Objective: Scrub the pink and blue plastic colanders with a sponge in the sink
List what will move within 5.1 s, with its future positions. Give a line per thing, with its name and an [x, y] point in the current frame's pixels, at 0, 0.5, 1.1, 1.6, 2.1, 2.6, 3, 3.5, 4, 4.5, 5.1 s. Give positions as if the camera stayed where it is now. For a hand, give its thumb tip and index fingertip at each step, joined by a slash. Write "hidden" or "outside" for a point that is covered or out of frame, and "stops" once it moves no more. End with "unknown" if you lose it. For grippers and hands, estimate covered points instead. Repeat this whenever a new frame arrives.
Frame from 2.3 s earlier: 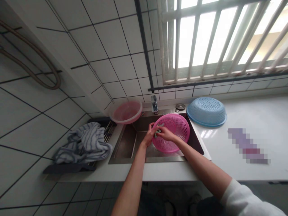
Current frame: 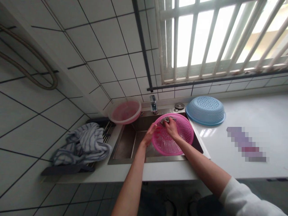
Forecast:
gray-green scouring sponge: [165, 121] [163, 123] [155, 136] [160, 124] [165, 121] [160, 127] [160, 127] [158, 132] [156, 130] [156, 133] [154, 135]
right hand: [163, 123]/[163, 124] [160, 124]/[160, 125] [155, 135]/[154, 134] [160, 125]/[160, 125] [162, 124]/[161, 124] [160, 131]/[158, 130] [160, 130]/[159, 130] [158, 132]/[156, 131] [156, 130]/[156, 130] [156, 135]/[153, 133] [156, 135]/[154, 134]

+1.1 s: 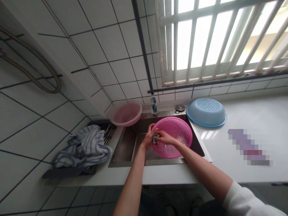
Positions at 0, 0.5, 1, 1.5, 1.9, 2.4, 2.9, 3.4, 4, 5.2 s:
gray-green scouring sponge: [156, 138] [161, 126] [166, 123] [160, 129] [161, 129] [158, 134] [157, 132] [157, 135] [155, 137] [162, 128]
right hand: [156, 137]/[154, 136] [161, 127]/[161, 127] [163, 126]/[162, 126] [160, 133]/[159, 132] [160, 132]/[159, 132] [159, 134]/[157, 133] [157, 132]/[156, 132] [156, 137]/[154, 135] [156, 137]/[155, 136] [161, 132]/[160, 131]

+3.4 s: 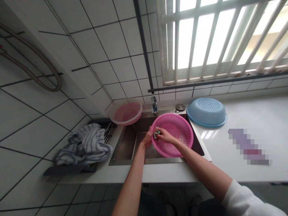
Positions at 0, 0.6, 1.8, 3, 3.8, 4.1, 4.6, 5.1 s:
gray-green scouring sponge: [157, 134] [155, 136] [162, 127] [165, 122] [161, 126] [156, 138] [159, 131] [162, 123]
right hand: [156, 136]/[154, 134] [156, 136]/[155, 135] [161, 131]/[160, 130] [163, 125]/[163, 125] [161, 128]/[160, 128] [158, 138]/[156, 137] [160, 131]/[159, 130] [161, 126]/[160, 126]

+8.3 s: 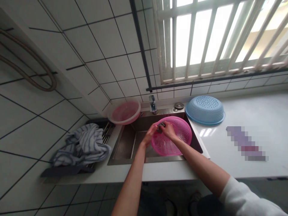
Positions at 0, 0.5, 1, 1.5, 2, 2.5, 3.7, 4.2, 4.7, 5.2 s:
gray-green scouring sponge: [161, 126] [165, 121] [161, 126] [157, 129] [157, 127] [156, 131] [158, 128] [161, 126] stops
right hand: [161, 127]/[161, 127] [163, 123]/[163, 123] [160, 128]/[160, 129] [158, 129]/[158, 130] [158, 128]/[158, 128] [157, 131]/[155, 130] [158, 129]/[158, 129] [161, 126]/[160, 126] stops

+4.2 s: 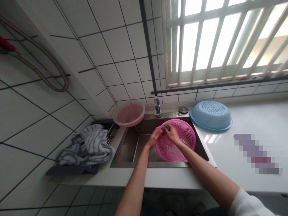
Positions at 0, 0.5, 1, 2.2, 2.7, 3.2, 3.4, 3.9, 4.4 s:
right hand: [165, 129]/[164, 129] [167, 130]/[165, 129] [166, 129]/[165, 130] [167, 128]/[167, 129] [165, 129]/[165, 128] [161, 135]/[159, 134] [160, 134]/[160, 133] [164, 130]/[163, 129] [165, 130]/[164, 128]

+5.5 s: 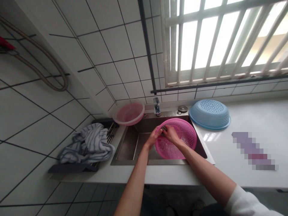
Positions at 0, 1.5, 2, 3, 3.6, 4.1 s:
gray-green scouring sponge: [163, 129] [162, 130] [160, 131] [158, 135] [166, 124] [164, 127]

